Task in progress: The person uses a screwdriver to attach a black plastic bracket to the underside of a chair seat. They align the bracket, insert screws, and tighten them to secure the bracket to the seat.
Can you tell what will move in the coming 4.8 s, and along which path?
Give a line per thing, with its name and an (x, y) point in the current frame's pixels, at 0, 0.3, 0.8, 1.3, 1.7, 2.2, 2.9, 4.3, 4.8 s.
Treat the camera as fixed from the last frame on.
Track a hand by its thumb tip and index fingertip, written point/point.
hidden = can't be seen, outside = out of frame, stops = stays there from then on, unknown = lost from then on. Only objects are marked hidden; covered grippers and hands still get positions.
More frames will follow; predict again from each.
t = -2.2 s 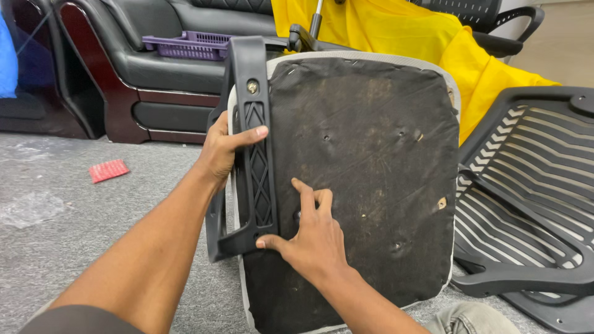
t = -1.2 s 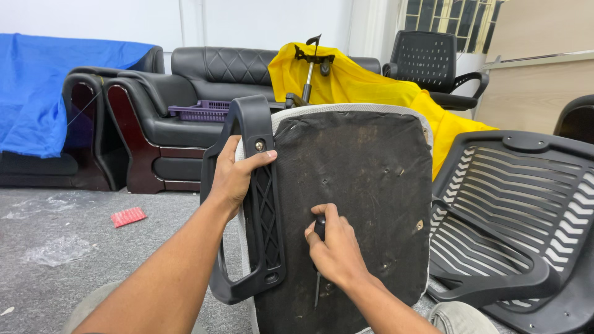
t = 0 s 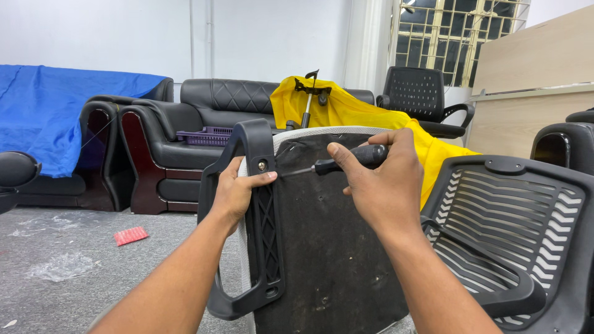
black-handled screwdriver: (334, 164) (327, 174) (330, 170) (327, 172) (323, 172) (314, 177) (316, 169) (323, 158) (318, 159)
small metal screw: (262, 165) (258, 166) (262, 167) (271, 165) (272, 167) (267, 167) (272, 167) stops
left hand: (273, 176)/(263, 163) (270, 178)/(257, 159) (271, 181)/(253, 157) (279, 173)/(259, 158) (280, 174)/(259, 156) (275, 175)/(257, 157) (279, 175)/(258, 151) stops
right hand: (333, 148)/(371, 149) (328, 173)/(355, 162) (339, 185)/(342, 164) (342, 188)/(339, 163) (333, 179)/(338, 159) (320, 186)/(327, 169) (339, 186)/(315, 169) (325, 167)/(355, 122) (319, 170)/(347, 118)

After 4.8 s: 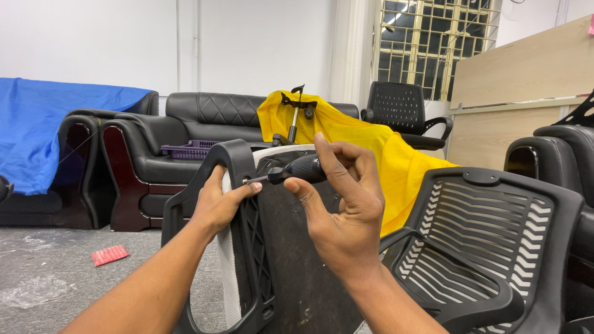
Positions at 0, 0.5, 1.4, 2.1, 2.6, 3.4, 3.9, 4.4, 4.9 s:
black-handled screwdriver: (288, 173) (289, 172) (290, 170) (293, 171) (299, 172) (300, 175) stops
right hand: (290, 184)/(313, 134) (292, 178)/(314, 134) (304, 173)/(320, 133) (305, 175)/(322, 139) (312, 169)/(330, 145) (315, 175)/(335, 157) (323, 174)/(344, 163) (327, 168)/(348, 157) (318, 173)/(341, 159)

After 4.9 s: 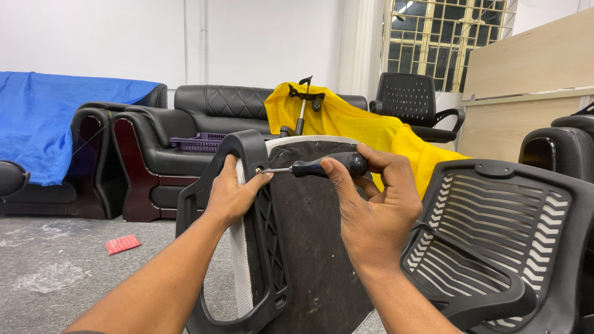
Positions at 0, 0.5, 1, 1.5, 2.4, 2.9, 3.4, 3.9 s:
right hand: (329, 165)/(353, 150) (326, 176)/(346, 143) (334, 180)/(350, 149) (342, 173)/(369, 142) (341, 176)/(365, 144) (335, 179)/(357, 147) (323, 174)/(347, 141) (328, 175)/(351, 140)

